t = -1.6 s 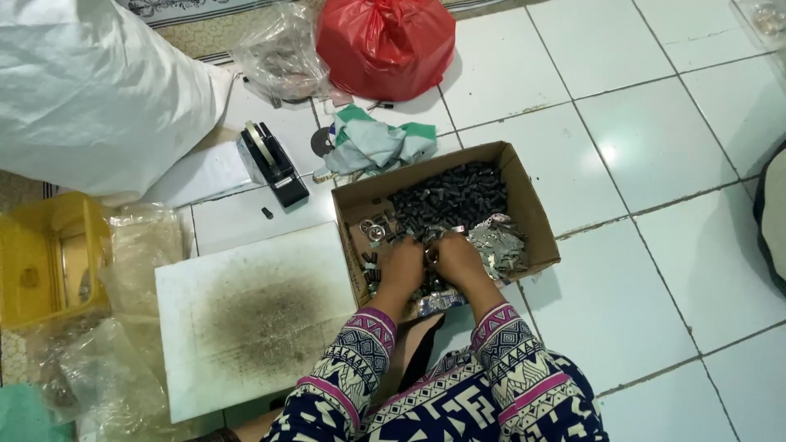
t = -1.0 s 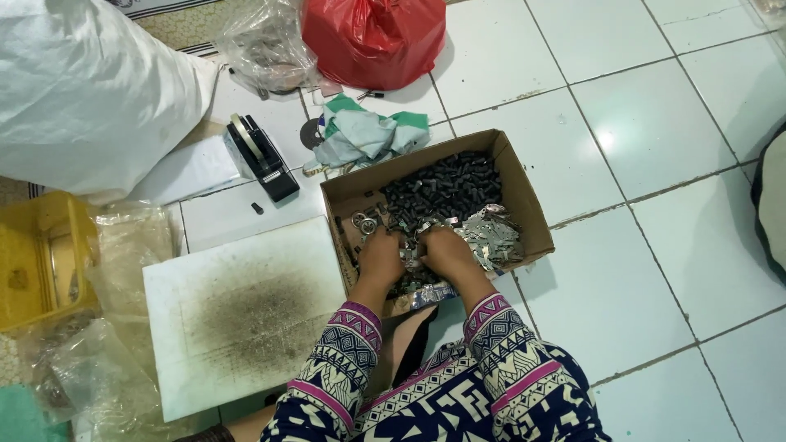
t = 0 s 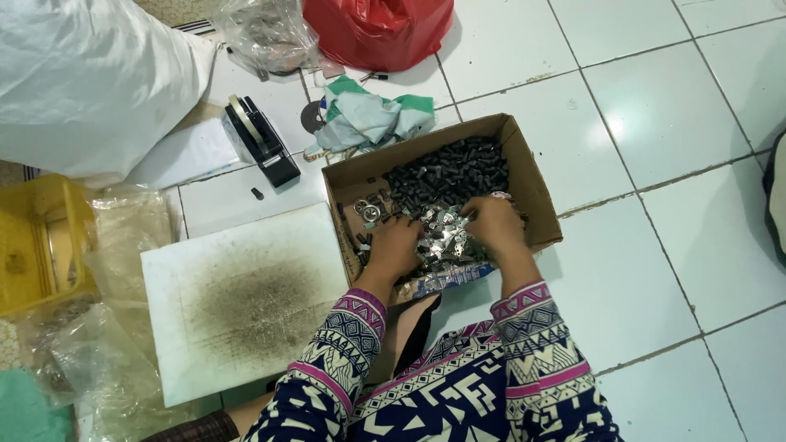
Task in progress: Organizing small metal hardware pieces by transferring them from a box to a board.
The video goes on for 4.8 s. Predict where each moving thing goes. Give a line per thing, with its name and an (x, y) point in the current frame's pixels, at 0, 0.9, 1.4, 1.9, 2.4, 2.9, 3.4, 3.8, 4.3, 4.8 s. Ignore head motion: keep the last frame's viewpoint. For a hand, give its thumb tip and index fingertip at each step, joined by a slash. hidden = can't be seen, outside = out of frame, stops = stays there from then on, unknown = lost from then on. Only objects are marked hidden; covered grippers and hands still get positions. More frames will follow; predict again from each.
handful of small silver metal plates: hidden hidden hidden hidden hidden (426, 218) (430, 215) (430, 220) (401, 244) (282, 293)
left hand: (414, 255)/(417, 233) (411, 231)/(410, 223) (420, 239)/(420, 228) (418, 235)/(417, 225) (419, 234)/(418, 219) (423, 240)/(415, 232) (417, 222)/(418, 217) (419, 215)/(422, 210) (390, 239)/(392, 235) (264, 299)/(261, 290)
right hand: (472, 231)/(464, 218) (457, 226)/(458, 218) (444, 230)/(445, 208) (440, 230)/(440, 211) (437, 233)/(432, 218) (437, 233)/(432, 221) (443, 224)/(438, 212) (437, 221)/(434, 207) (406, 241)/(403, 225) (277, 301)/(278, 284)

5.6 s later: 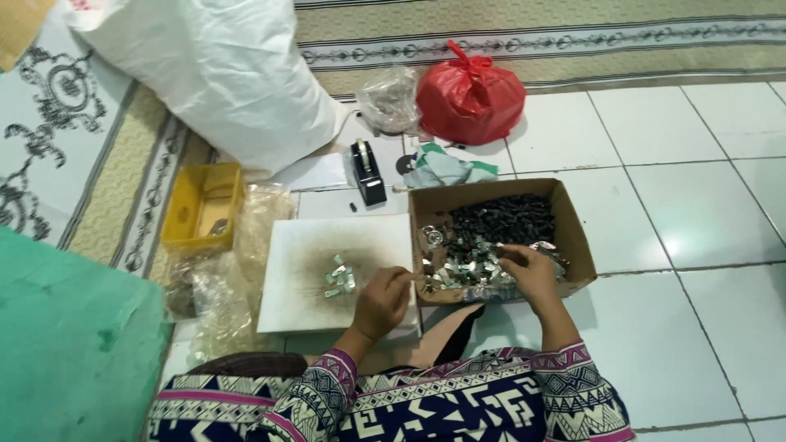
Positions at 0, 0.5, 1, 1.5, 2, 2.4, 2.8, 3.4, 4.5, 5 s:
handful of small silver metal plates: hidden hidden hidden hidden hidden (471, 256) (468, 255) (471, 252) (331, 288) hidden
left hand: (405, 284)/(413, 277) (469, 269)/(472, 266) (466, 266)/(467, 256) (467, 267)/(469, 254) (465, 264)/(466, 250) (469, 257)/(469, 248) (464, 253)/(468, 246) (468, 244)/(467, 236) (303, 280)/(293, 266) (415, 271)/(421, 257)
right hand: (500, 264)/(503, 249) (499, 269)/(496, 261) (482, 265)/(487, 254) (484, 268)/(480, 264) (477, 269)/(474, 264) (475, 261)/(473, 255) (477, 253)/(473, 248) (479, 247)/(476, 241) (362, 287)/(351, 272) (497, 268)/(497, 257)

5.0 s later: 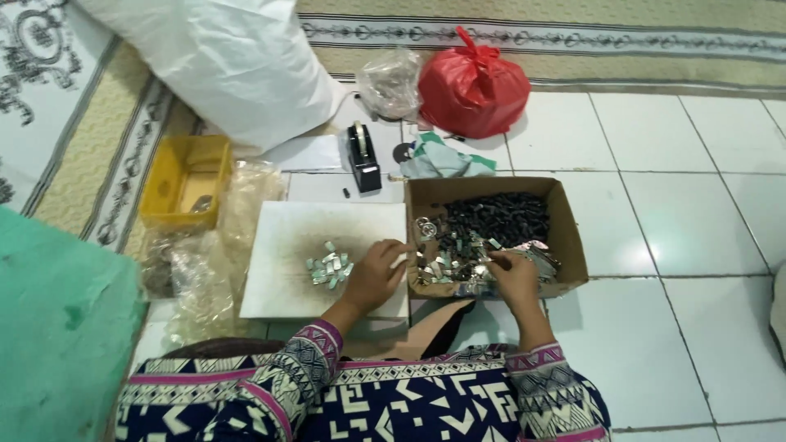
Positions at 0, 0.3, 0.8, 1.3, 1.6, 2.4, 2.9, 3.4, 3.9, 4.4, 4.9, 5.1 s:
left hand: (405, 264)/(412, 249) (447, 259)/(452, 256) (442, 258)/(436, 253) (442, 246)/(435, 251) (448, 259)/(440, 254) (439, 261)/(439, 255) (449, 252)/(449, 251) (453, 261)/(446, 254) (452, 268)/(445, 257) (453, 269)/(446, 256) (452, 259)/(448, 253) (448, 256)/(444, 251)
right hand: (490, 266)/(491, 255) (477, 264)/(477, 251) (461, 254)/(466, 240) (464, 249)/(466, 247) (478, 240)/(480, 235) (463, 259)/(462, 254) (461, 257)/(463, 251) (456, 255)/(457, 249) (459, 260)/(463, 254) (455, 261)/(459, 252) (459, 258)/(459, 248) (462, 255)/(464, 246)

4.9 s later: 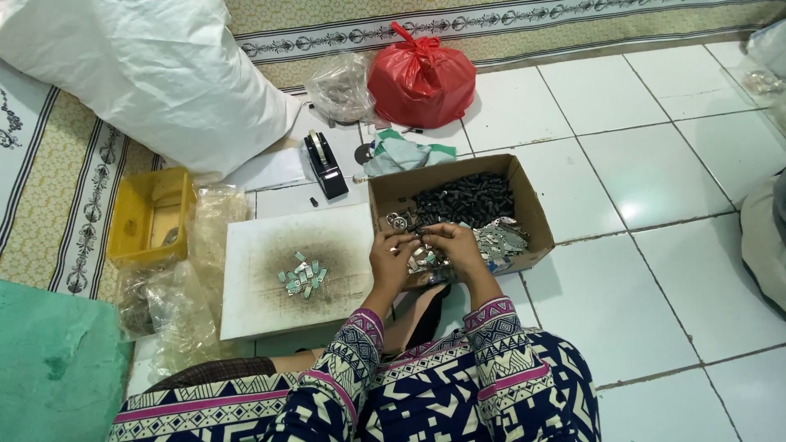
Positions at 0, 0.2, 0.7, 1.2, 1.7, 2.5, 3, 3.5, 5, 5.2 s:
handful of small silver metal plates: (418, 241) (416, 239) (421, 240) (430, 245) (316, 275) hidden hidden hidden hidden hidden
left hand: (417, 243)/(413, 238) (414, 240)/(410, 236) (416, 238)/(414, 232) (430, 252)/(427, 248) (319, 284)/(313, 278) (344, 270)/(351, 259) (425, 249)/(428, 243) (430, 246)/(430, 236) (430, 248)/(427, 244) (425, 217)/(417, 192)
right hand: (424, 240)/(425, 230) (428, 237)/(429, 228) (427, 236)/(430, 228) (436, 226)/(442, 220) (357, 269)/(354, 256) (442, 229)/(441, 212) (461, 248)/(454, 242) (453, 249)/(447, 241) (442, 245)/(442, 243) (448, 210)/(457, 198)

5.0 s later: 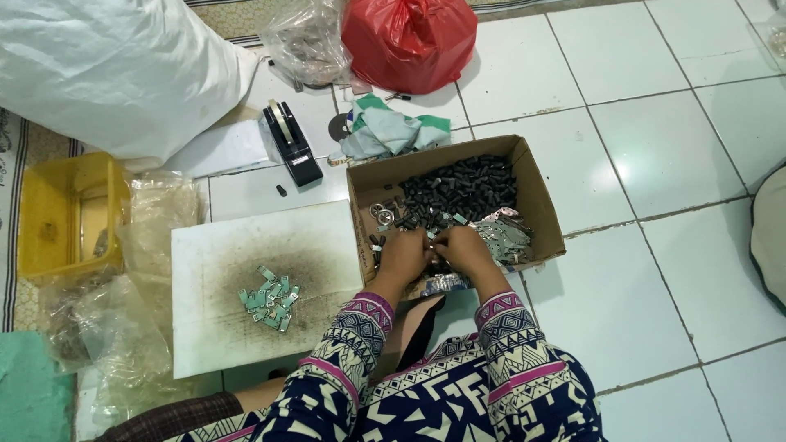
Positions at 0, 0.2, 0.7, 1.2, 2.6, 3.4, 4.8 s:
handful of small silver metal plates: hidden hidden hidden hidden (440, 232) (440, 230) (253, 318)
left hand: (424, 253)/(421, 248) (421, 222)/(412, 192) (432, 262)/(431, 243) (426, 260)/(425, 248) (427, 228)/(432, 219) (430, 223)/(432, 206) (226, 313)/(233, 293)
right hand: (439, 250)/(437, 246) (447, 212)/(458, 195) (441, 270)/(435, 242) (438, 264)/(440, 255) (451, 236)/(441, 220) (447, 216)/(443, 218) (332, 282)/(323, 264)

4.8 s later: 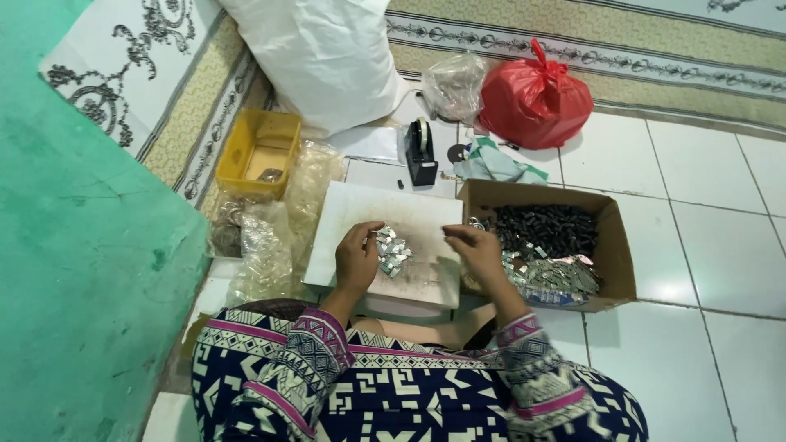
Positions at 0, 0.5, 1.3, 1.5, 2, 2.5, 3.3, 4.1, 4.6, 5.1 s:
handful of small silver metal plates: hidden hidden hidden hidden hidden hidden (521, 251) (520, 250) (523, 252) (482, 245)
left hand: (372, 238)/(383, 225) (478, 262)/(487, 256) (493, 268)/(499, 259) (497, 268)/(501, 262) (499, 267)/(507, 254) (494, 269)/(497, 264) (512, 245)/(516, 239) (514, 242)/(511, 240) (518, 244)/(517, 239) (482, 251)/(481, 244)
right hand: (449, 243)/(446, 229) (540, 270)/(537, 260) (517, 271)/(511, 258) (516, 272)/(510, 261) (511, 277)/(509, 261) (513, 278)/(508, 272) (529, 255)/(522, 244) (527, 256)/(524, 239) (531, 254)/(530, 236) (490, 253)/(491, 234)

